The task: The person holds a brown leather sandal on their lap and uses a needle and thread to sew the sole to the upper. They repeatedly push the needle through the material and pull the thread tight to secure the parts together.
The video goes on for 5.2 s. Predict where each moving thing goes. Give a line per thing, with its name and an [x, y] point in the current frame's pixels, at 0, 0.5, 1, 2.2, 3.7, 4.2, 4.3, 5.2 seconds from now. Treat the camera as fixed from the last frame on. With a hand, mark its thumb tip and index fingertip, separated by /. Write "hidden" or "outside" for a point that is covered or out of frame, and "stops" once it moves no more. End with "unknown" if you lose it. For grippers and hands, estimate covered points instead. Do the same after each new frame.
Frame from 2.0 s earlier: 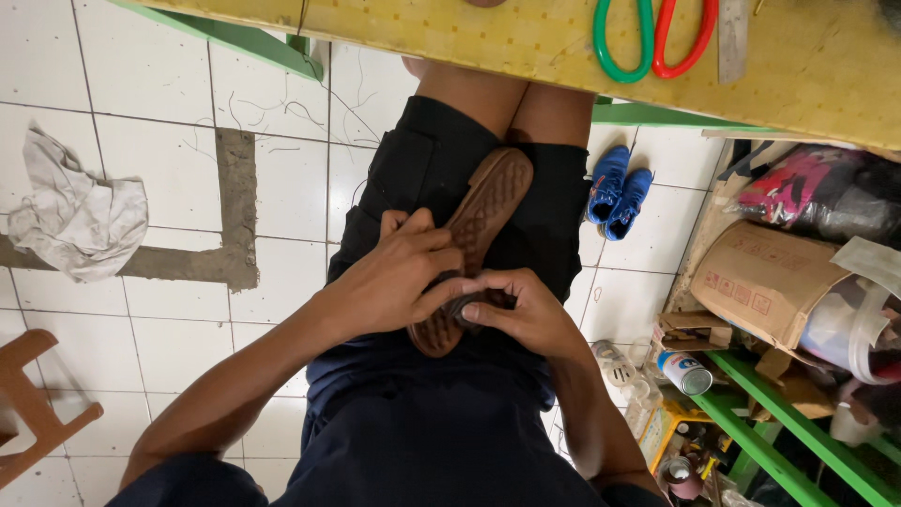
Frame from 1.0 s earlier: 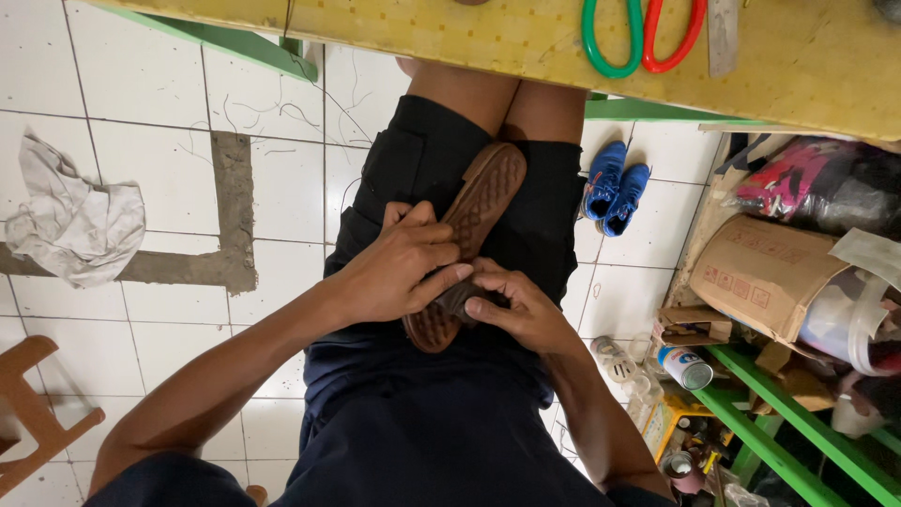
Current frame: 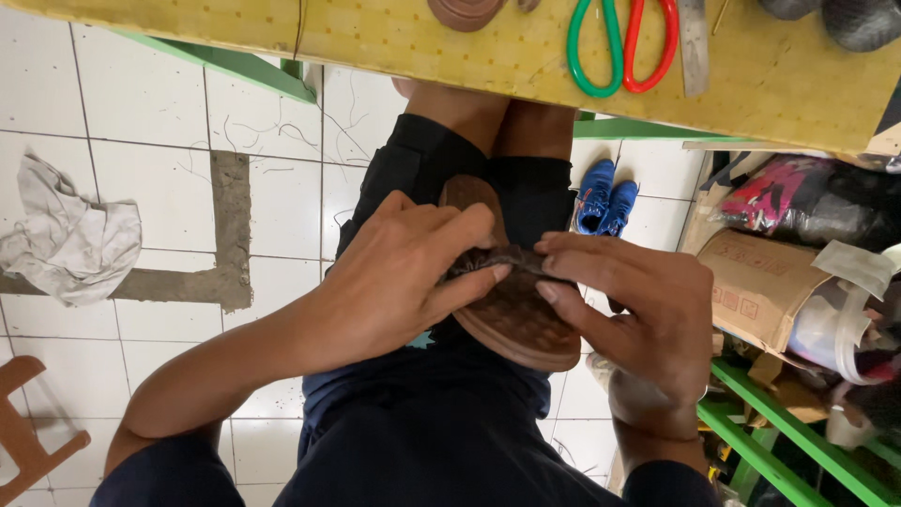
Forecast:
brown leather sandal: [504, 276] [502, 279] [503, 284] [499, 282] [501, 277] [472, 251] [467, 246] [455, 249]
left hand: [497, 267]/[475, 257] [504, 278]/[472, 286] [512, 285]/[480, 280] [473, 253]/[486, 261] [470, 279]/[485, 266] [490, 316]/[485, 302] [476, 309]/[465, 304] [457, 288]/[448, 297]
right hand: [538, 280]/[544, 276] [556, 285]/[558, 294] [515, 301]/[527, 275] [519, 285]/[530, 271] [544, 307]/[532, 286] [493, 312]/[490, 304] [479, 318]/[478, 307] [465, 302]/[466, 310]

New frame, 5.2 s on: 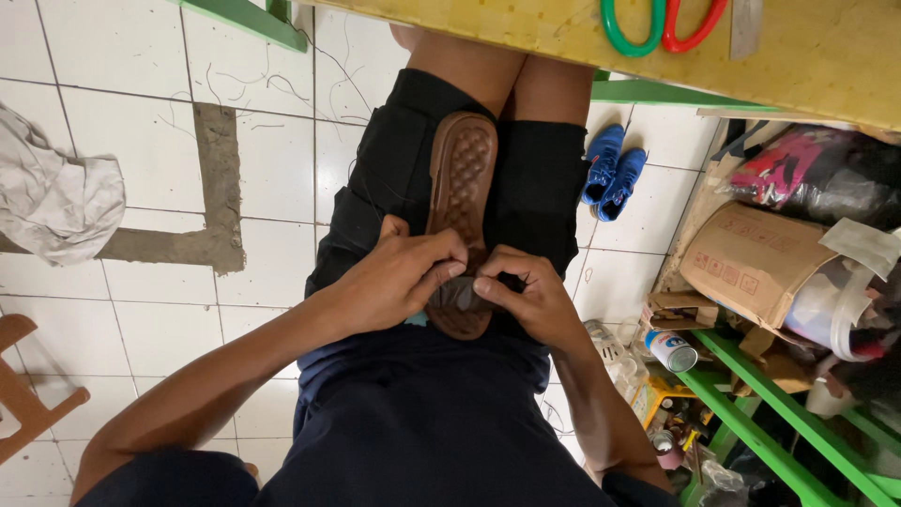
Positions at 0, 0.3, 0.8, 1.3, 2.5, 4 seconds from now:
brown leather sandal: [462, 225] [462, 221] [465, 222] [465, 222] [496, 223] [513, 374]
left hand: [464, 269]/[453, 277] [450, 259]/[475, 242] [450, 276]/[482, 230] [457, 277]/[483, 234] [447, 315]/[444, 265] [365, 400]/[424, 415]
right hand: [470, 281]/[471, 290] [466, 291]/[454, 281] [468, 289]/[483, 306] [470, 279]/[487, 301] [498, 341]/[477, 320] [557, 407]/[576, 309]

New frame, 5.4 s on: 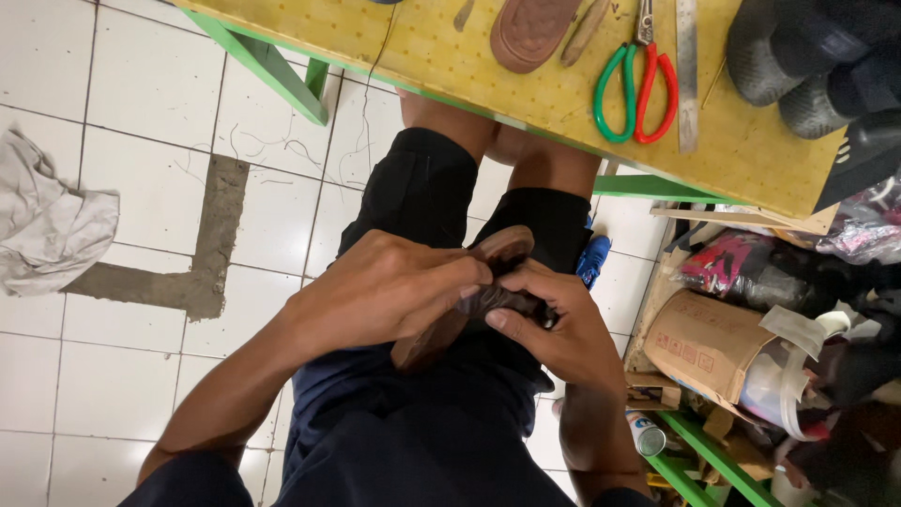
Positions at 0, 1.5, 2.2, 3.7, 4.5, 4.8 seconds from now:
brown leather sandal: [467, 301] [478, 254] [465, 257] [450, 262] stops
left hand: [472, 281]/[475, 289] [501, 258]/[495, 217] [468, 216]/[463, 215] [453, 230]/[448, 202] [455, 210]/[450, 204] [480, 232]/[458, 227]
right hand: [484, 314]/[486, 304] [493, 279]/[490, 235] [496, 247]/[507, 226] [485, 233]/[499, 214] [481, 235]/[501, 217] [473, 248]/[491, 212]

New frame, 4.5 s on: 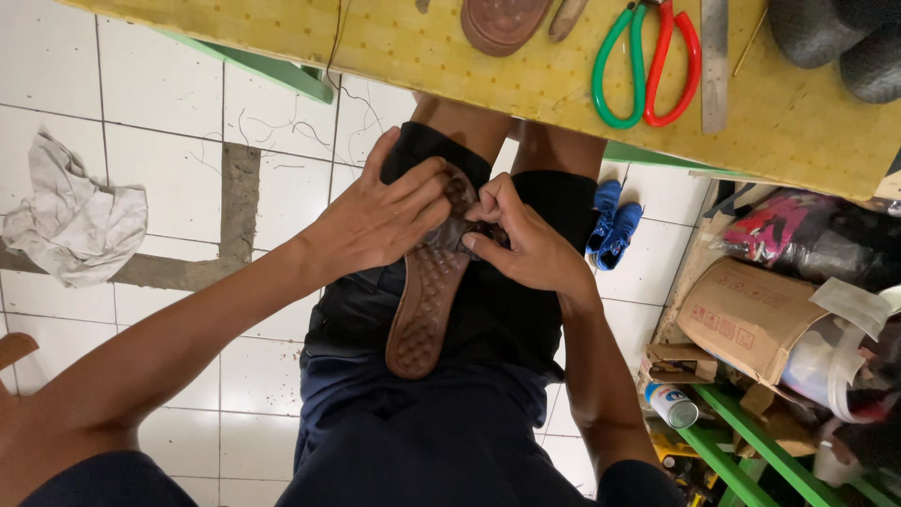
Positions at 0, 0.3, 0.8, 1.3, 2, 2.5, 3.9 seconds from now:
brown leather sandal: [436, 268] [435, 268] [433, 272] [429, 277] [428, 277] [437, 275] [422, 253]
left hand: [436, 213]/[433, 204] [467, 234]/[445, 228] [450, 226]/[435, 235] [450, 222]/[424, 243] [434, 223]/[411, 238] [438, 215]/[419, 233] [433, 295]/[413, 248]
right hand: [470, 236]/[489, 217] [461, 252]/[478, 212] [457, 269]/[472, 217] [467, 243]/[480, 226] [465, 244]/[479, 214] [468, 235]/[472, 190] [476, 254]/[479, 217]

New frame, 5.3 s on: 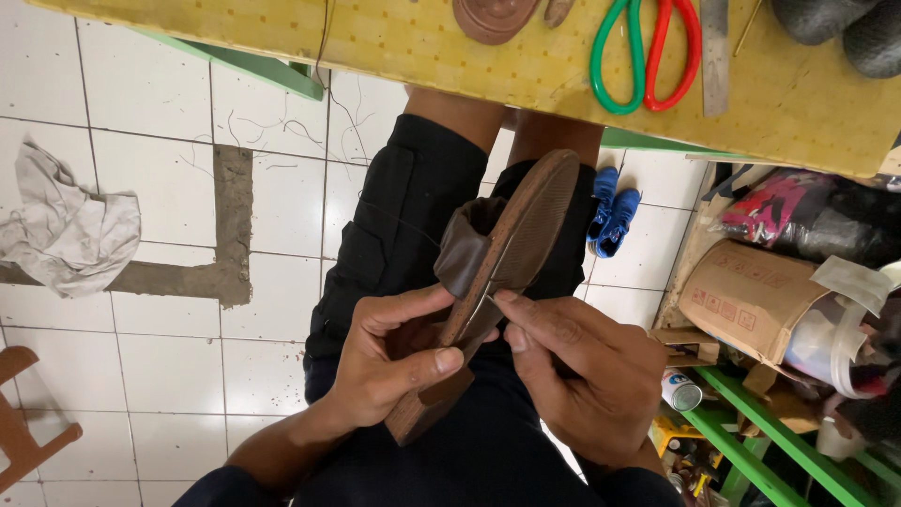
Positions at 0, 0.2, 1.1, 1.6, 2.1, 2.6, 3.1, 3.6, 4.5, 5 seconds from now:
brown leather sandal: [483, 289] [485, 291] [490, 292] [490, 293] [490, 292] [491, 294] [510, 312] [505, 312] [503, 305] [500, 319]
left hand: [454, 362]/[452, 293] [456, 365]/[454, 294] [462, 363]/[463, 300] [461, 361]/[464, 294] [463, 363]/[466, 296] [471, 366]/[469, 304] [490, 360]/[511, 347] [501, 362]/[537, 336] [526, 403]/[522, 308] [499, 399]/[525, 346]
right hand: [513, 319]/[504, 299] [514, 324]/[508, 301] [524, 319]/[517, 301] [529, 317]/[520, 301] [526, 317]/[520, 299] [539, 320]/[525, 306] [559, 337]/[567, 281] [574, 327]/[602, 308] [554, 265]/[586, 240] [563, 257]/[574, 202]

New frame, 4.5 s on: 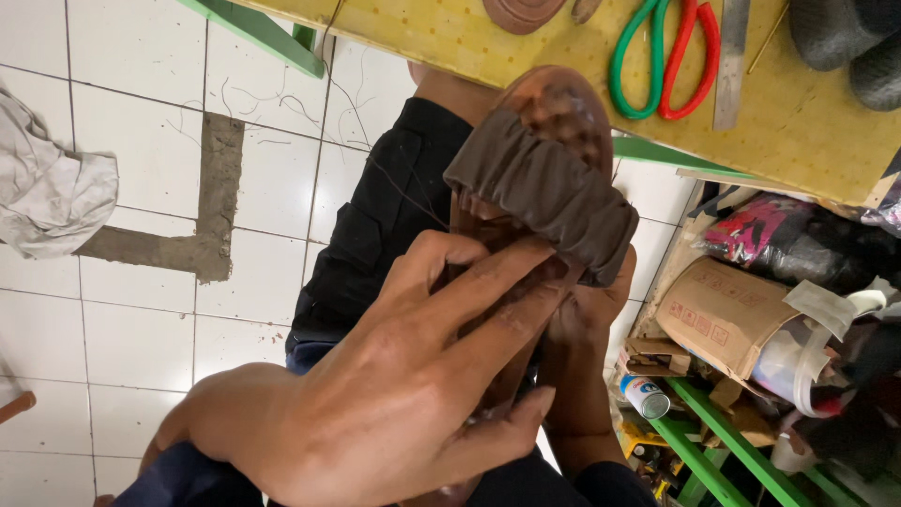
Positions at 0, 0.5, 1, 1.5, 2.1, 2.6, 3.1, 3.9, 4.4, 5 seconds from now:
brown leather sandal: [515, 296] [511, 309] [512, 306] [507, 307] [499, 306] [498, 310] [497, 308] [448, 255] [446, 250] [442, 260]
left hand: [552, 391]/[557, 294] [531, 383]/[559, 332] [457, 344]/[512, 356] [520, 291]/[558, 285] [512, 287]/[540, 288] [519, 305]/[542, 294] [522, 306]/[554, 285] [437, 242]/[442, 247] [440, 239]/[444, 244] [389, 274]/[394, 285]
right hand: [561, 263]/[595, 240] [571, 255]/[585, 201] [574, 270]/[534, 291] [551, 255]/[541, 239] [559, 254]/[594, 197] [562, 262]/[580, 213] [561, 264]/[586, 222] [490, 250]/[483, 254] stops

